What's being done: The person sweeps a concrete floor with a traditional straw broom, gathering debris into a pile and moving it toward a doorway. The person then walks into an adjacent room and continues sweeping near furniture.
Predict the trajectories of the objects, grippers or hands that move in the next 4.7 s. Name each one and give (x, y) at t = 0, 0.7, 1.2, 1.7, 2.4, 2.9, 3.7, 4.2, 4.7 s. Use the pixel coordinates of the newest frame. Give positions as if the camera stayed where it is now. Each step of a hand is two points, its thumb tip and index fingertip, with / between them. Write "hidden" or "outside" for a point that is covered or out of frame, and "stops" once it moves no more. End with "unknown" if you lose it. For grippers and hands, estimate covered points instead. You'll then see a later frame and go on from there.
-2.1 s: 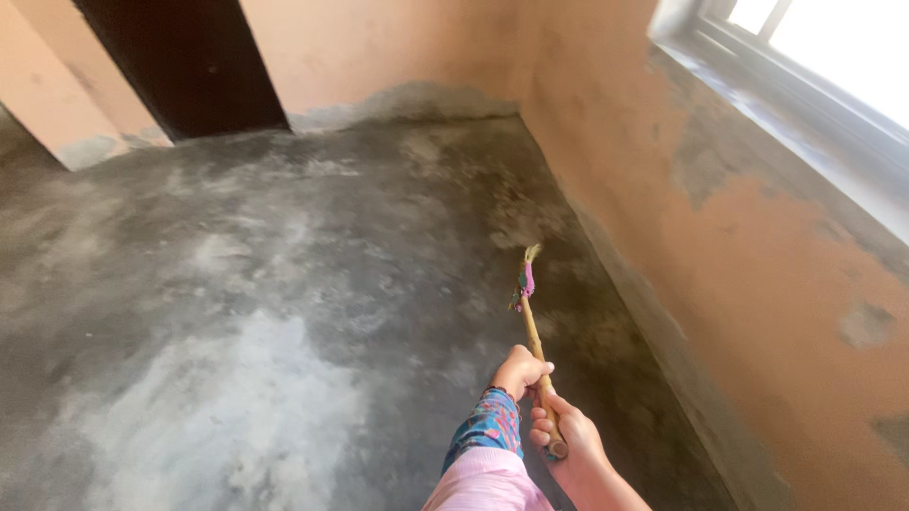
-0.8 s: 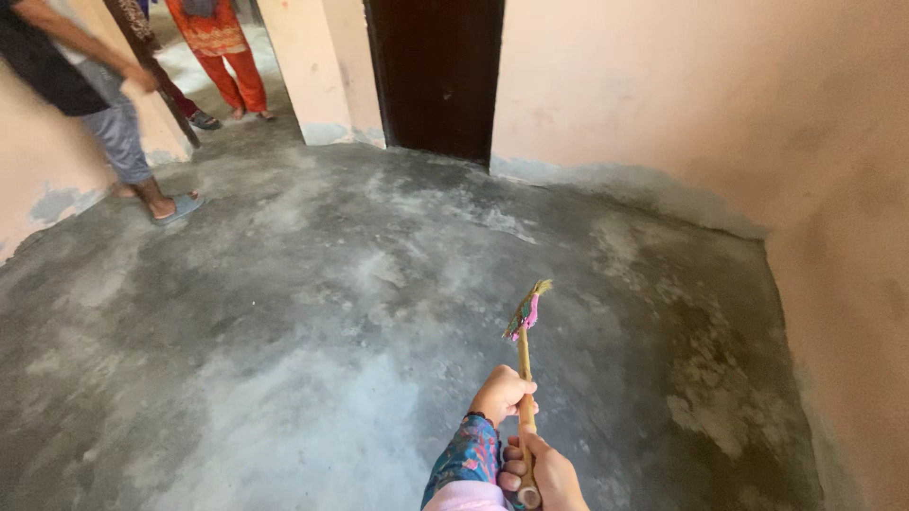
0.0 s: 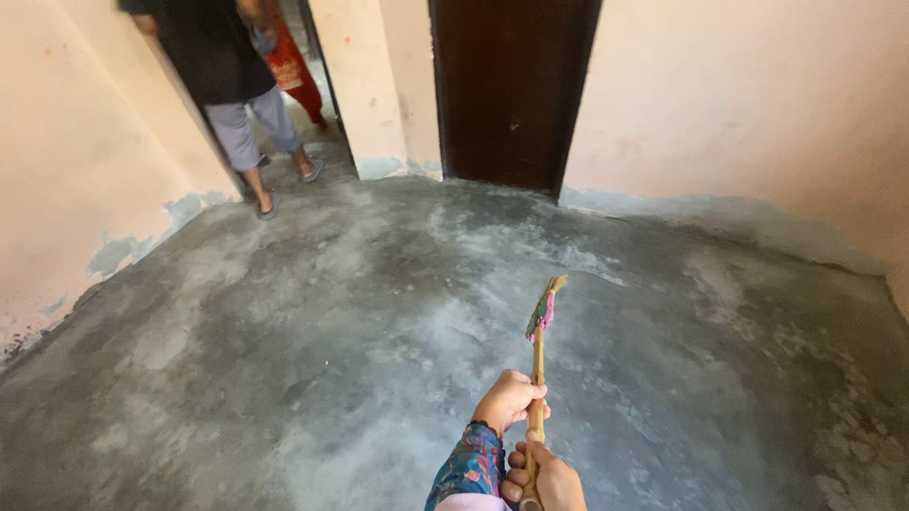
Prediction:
straw broom with bamboo handle: (538, 358) (439, 258) (378, 216) (334, 190) (327, 160) (349, 153) (388, 165) (381, 168) (345, 166)
left hand: (544, 388)/(544, 394) (450, 280)/(451, 285) (393, 239)/(394, 243) (349, 211)/(351, 217) (341, 183)/(343, 189) (363, 179)/(364, 183) (393, 179)/(392, 184) (395, 184)/(395, 185) (363, 184)/(364, 185)
right hand: (534, 436)/(521, 446) (440, 298)/(434, 309) (375, 235)/(369, 245) (323, 208)/(314, 213) (309, 169)/(302, 173) (325, 155)/(319, 159) (376, 174)/(370, 176) (388, 171)/(384, 173) (356, 169)/(354, 176)

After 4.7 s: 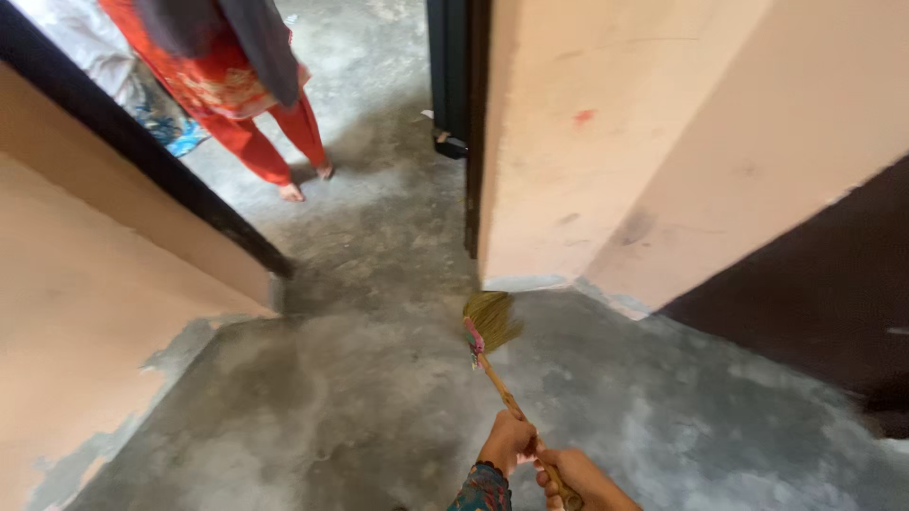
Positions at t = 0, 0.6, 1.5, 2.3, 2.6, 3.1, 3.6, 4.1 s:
straw broom with bamboo handle: (494, 379) (345, 369) (531, 380) (646, 443) (589, 398) (485, 365) (334, 362) (252, 437)
left hand: (534, 430)/(533, 427) (398, 399)/(394, 397) (534, 409)/(524, 411) (665, 465)/(656, 468) (615, 449)/(605, 446) (510, 403)/(508, 411) (378, 392)/(379, 398) (313, 425)/(317, 429)
right hand: (542, 449)/(537, 468) (391, 422)/(389, 440) (518, 419)/(499, 423) (637, 473)/(623, 477) (622, 468)/(609, 477) (514, 428)/(505, 446) (385, 424)/(395, 445) (331, 453)/(354, 471)

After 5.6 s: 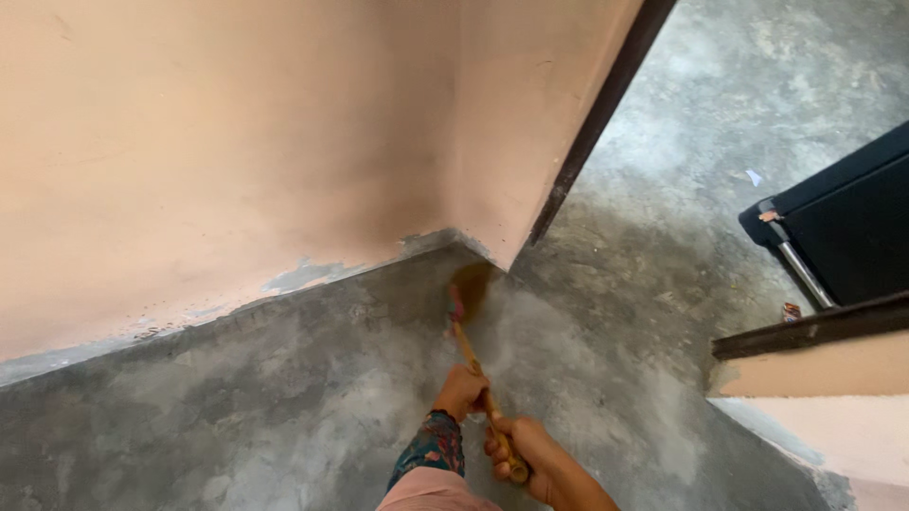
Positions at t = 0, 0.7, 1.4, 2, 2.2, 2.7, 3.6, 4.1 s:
straw broom with bamboo handle: (467, 352) (323, 413) (476, 379) (730, 392) (762, 402) (777, 435) outside outside
left hand: (489, 380)/(486, 384) (376, 410)/(377, 415) (514, 358)/(513, 357) (742, 392)/(730, 396) (766, 416)/(751, 415) (778, 475)/(761, 451) outside outside
right hand: (497, 417)/(492, 434) (388, 439)/(403, 455) (636, 474)/(634, 484) outside outside outside outside outside

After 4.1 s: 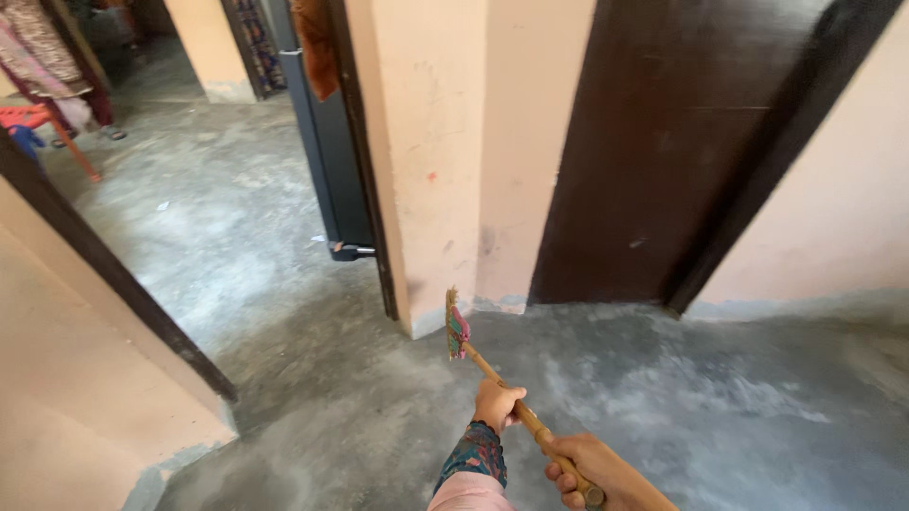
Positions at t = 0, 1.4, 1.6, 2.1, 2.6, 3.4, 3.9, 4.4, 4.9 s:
straw broom with bamboo handle: (486, 368) (329, 243) (322, 236) (287, 224) (277, 209) (264, 172) (243, 148) (236, 120) (256, 91)
left hand: (522, 388)/(504, 383) (361, 259)/(354, 265) (353, 252)/(348, 258) (321, 243)/(317, 249) (310, 230)/(308, 236) (287, 192)/(287, 198) (263, 166)/(262, 174) (255, 136)/(253, 143) (272, 106)/(270, 113)
right hand: (548, 437)/(548, 455) (360, 258)/(361, 268) (350, 247)/(352, 256) (300, 226)/(302, 234) (282, 210)/(284, 218) (274, 171)/(276, 178) (245, 152)/(246, 156) (235, 119)/(235, 123) (258, 89)/(258, 93)

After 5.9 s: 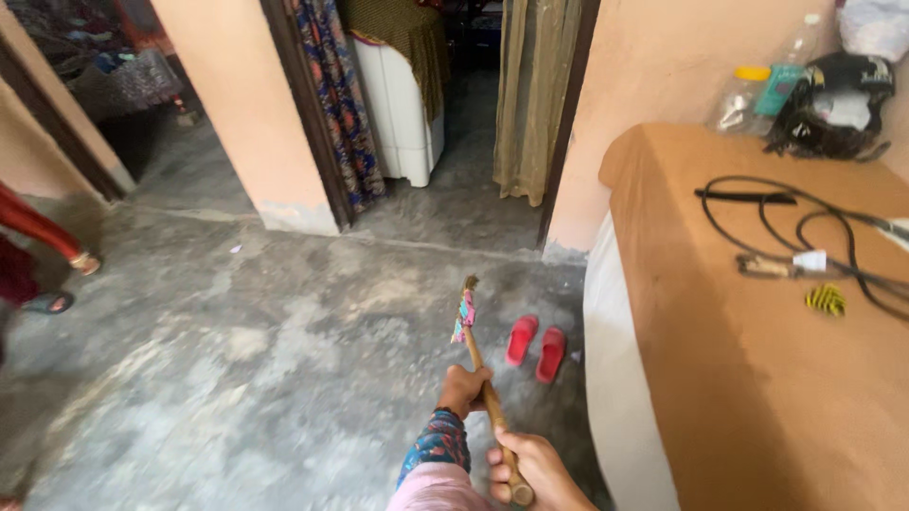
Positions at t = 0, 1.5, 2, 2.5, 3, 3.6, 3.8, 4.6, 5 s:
straw broom with bamboo handle: (476, 358) (457, 123) (455, 96) (458, 74) (491, 63) (518, 43) (525, 38) (578, 24) (600, 16)
left hand: (489, 368)/(485, 381) (465, 142)/(464, 150) (461, 111)/(461, 119) (464, 88)/(463, 95) (498, 79)/(495, 85) (522, 53)/(521, 59) (529, 50)/(527, 56) (580, 36)/(578, 41) (604, 30)/(601, 35)
right hand: (500, 429)/(498, 442) (466, 132)/(466, 138) (464, 98)/(464, 104) (458, 84)/(455, 89) (489, 68)/(485, 72) (515, 52)/(513, 54) (518, 44)/(514, 47) (569, 27)/(567, 30) (594, 16)/(593, 19)

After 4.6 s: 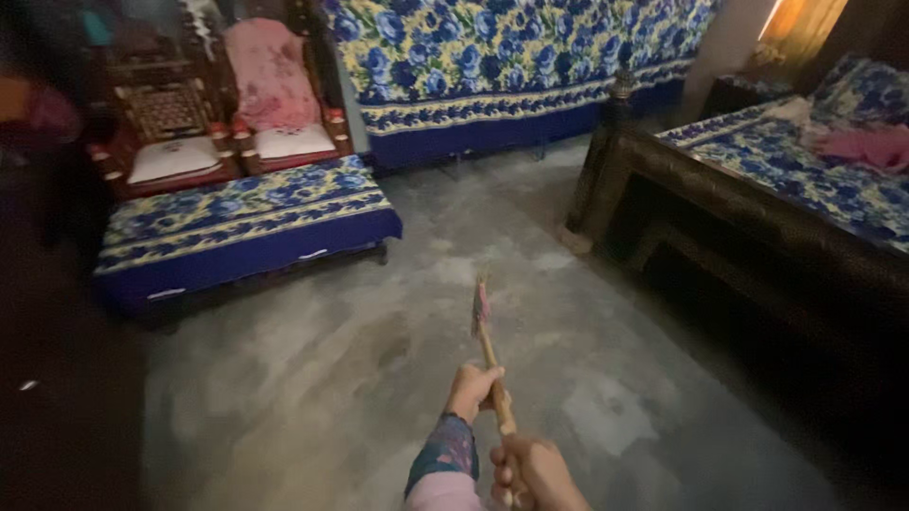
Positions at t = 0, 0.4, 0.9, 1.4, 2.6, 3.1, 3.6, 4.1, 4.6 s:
straw broom with bamboo handle: (490, 355) (507, 268) (518, 195) (538, 166) (576, 101) (604, 87) (630, 82) (650, 91) (675, 70)
left hand: (502, 370)/(498, 379) (518, 285)/(513, 294) (528, 212)/(521, 220) (545, 183)/(533, 188) (579, 115)/(575, 121) (609, 103)/(605, 107) (631, 98)/(627, 102) (653, 97)/(649, 102) (679, 89)/(674, 92)
right hand: (507, 437)/(501, 447) (526, 313)/(523, 320) (521, 217)/(519, 222) (543, 172)/(542, 176) (569, 104)/(566, 105) (598, 88)/(595, 89) (619, 85)/(614, 86) (643, 96)/(641, 98) (679, 57)/(676, 58)

